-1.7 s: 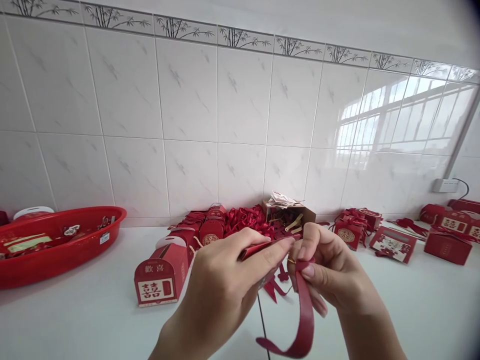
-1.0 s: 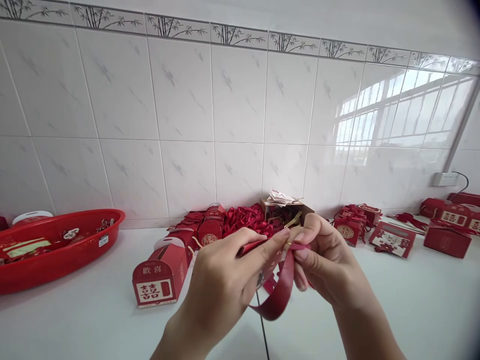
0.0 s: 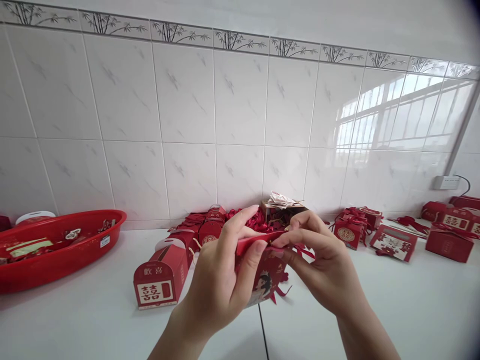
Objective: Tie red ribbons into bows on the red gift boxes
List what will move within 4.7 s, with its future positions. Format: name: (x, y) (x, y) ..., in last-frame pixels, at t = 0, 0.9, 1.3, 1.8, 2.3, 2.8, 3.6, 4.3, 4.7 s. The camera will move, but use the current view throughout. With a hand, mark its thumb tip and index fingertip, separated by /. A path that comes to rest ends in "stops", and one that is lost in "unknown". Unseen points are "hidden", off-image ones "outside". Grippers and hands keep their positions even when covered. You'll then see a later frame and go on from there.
red gift box with bride and groom picture: (263, 270) (280, 261) (279, 253) (263, 271) (277, 281) (278, 274) (279, 267) (277, 252) (276, 251)
dark red ribbon strap: (269, 254) (268, 244) (272, 227) (225, 243) (249, 300) (249, 296) (264, 311) (260, 295) (255, 292)
left hand: (258, 244)/(259, 208) (280, 256)/(246, 207) (253, 246)/(249, 243) (217, 234)/(209, 229) (247, 262)/(270, 262) (262, 280)/(278, 274) (261, 300)/(287, 290) (261, 270)/(284, 277) (258, 272)/(276, 276)
right hand: (277, 246)/(273, 247) (283, 231)/(292, 239) (284, 223)/(295, 234) (265, 260)/(277, 260) (271, 303)/(275, 297) (279, 299)/(288, 296) (282, 293)/(291, 279) (283, 272)/(284, 259) (282, 270)/(289, 271)

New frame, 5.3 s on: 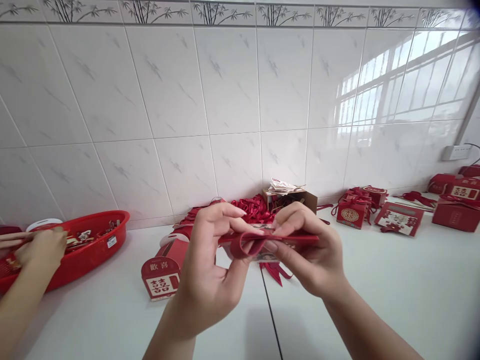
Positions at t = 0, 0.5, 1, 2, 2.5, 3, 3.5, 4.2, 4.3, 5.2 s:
red gift box with bride and groom picture: (269, 243) (277, 265) hidden hidden hidden hidden hidden hidden hidden hidden
dark red ribbon strap: (247, 245) (264, 218) hidden hidden hidden hidden hidden hidden hidden hidden
red arched gift box with double happiness label: (164, 270) (164, 270) (164, 270) (164, 270) (195, 269) (205, 269) (248, 289) (244, 297) stops
left hand: (251, 246)/(242, 218) (247, 226)/(233, 202) (232, 212)/(220, 199) unknown
right hand: (267, 243)/(276, 243) (287, 226)/(286, 229) (325, 185)/(338, 173) (308, 189)/(294, 188) (322, 188)/(309, 188) (322, 189)/(311, 196) (321, 191)/(301, 196) (282, 241)/(282, 229) (277, 242)/(277, 233) (267, 249)/(267, 238)

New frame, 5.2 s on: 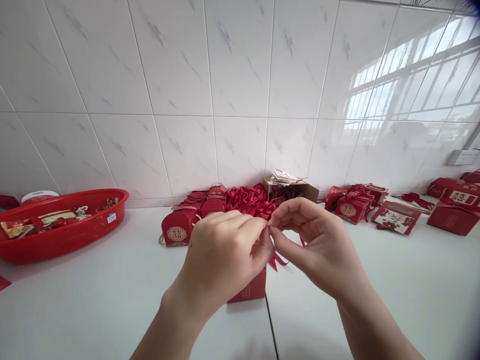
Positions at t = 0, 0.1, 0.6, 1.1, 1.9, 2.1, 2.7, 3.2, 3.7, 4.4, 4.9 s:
left hand: (260, 229)/(258, 243) (255, 233)/(252, 245) (246, 228)/(241, 247) (239, 208)/(244, 222) (258, 205)/(272, 228) (220, 177)/(210, 218) (228, 191)/(218, 223) (219, 186)/(213, 224) (199, 189)/(236, 254) outside/(324, 296) (373, 310)/(327, 212)
right hand: (272, 233)/(273, 223) (270, 239)/(270, 227) (280, 229)/(278, 230) (294, 203)/(287, 197) (328, 178)/(337, 214) (330, 178)/(338, 217) (328, 211)/(336, 226) (317, 221)/(346, 221) (296, 200)/(306, 244) (303, 243)/(323, 258) (327, 179)/(279, 175)

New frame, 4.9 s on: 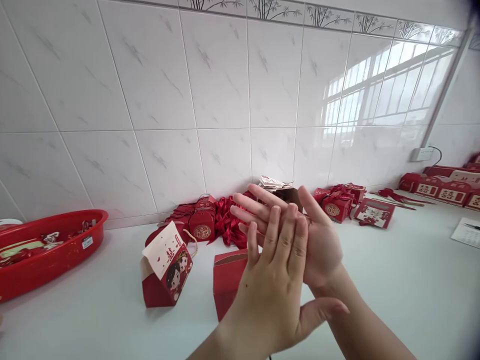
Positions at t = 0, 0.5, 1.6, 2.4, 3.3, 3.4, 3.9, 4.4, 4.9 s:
left hand: (349, 308)/(301, 218) (328, 279)/(293, 226) (330, 289)/(313, 236) (265, 271)/(278, 228) (270, 279)/(298, 263) (269, 277)/(296, 262) (270, 258)/(283, 259) (270, 262)/(281, 265) (241, 214)/(265, 215)
right hand: (299, 187)/(254, 188) (280, 201)/(237, 205) (305, 199)/(247, 215) (165, 347)/(210, 251) (170, 343)/(218, 255) (171, 339)/(219, 253) (173, 339)/(223, 246) (170, 343)/(220, 248) (262, 226)/(254, 263)

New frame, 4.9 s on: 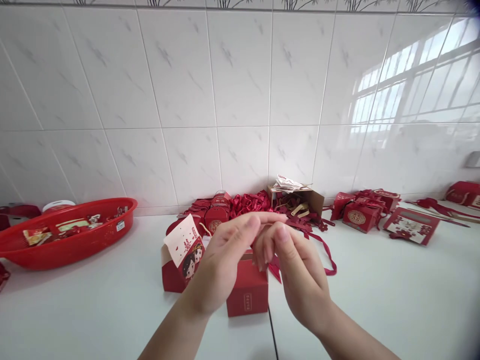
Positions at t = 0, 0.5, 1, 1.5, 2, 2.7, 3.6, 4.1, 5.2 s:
left hand: (259, 213)/(283, 216) (294, 247)/(297, 219) (300, 244)/(284, 207) (294, 242)/(296, 213) (293, 244)/(299, 211) (290, 238)/(293, 211) (251, 223)/(254, 248) (366, 323)/(313, 219) (352, 329)/(348, 255)
right hand: (280, 227)/(270, 264) (288, 228)/(288, 264) (283, 217)/(281, 242) (293, 205)/(291, 223) (289, 208)/(292, 227) (293, 204)/(291, 227) (272, 251)/(290, 250) (311, 193)/(258, 196) (303, 216)/(245, 214)

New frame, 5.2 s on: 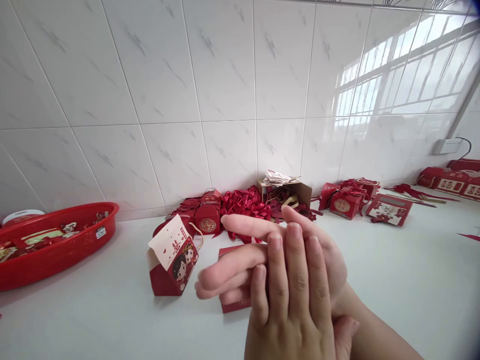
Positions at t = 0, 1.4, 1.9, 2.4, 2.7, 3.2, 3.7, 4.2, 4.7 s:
left hand: (338, 313)/(332, 243) outside/(317, 240) unknown
right hand: (286, 207)/(227, 211) (280, 213)/(244, 203) (286, 211)/(245, 258) (307, 204)/(255, 181) (190, 316)/(213, 223) (168, 330)/(212, 244) (171, 327)/(215, 245) (168, 329)/(220, 242) (173, 325)/(219, 241)

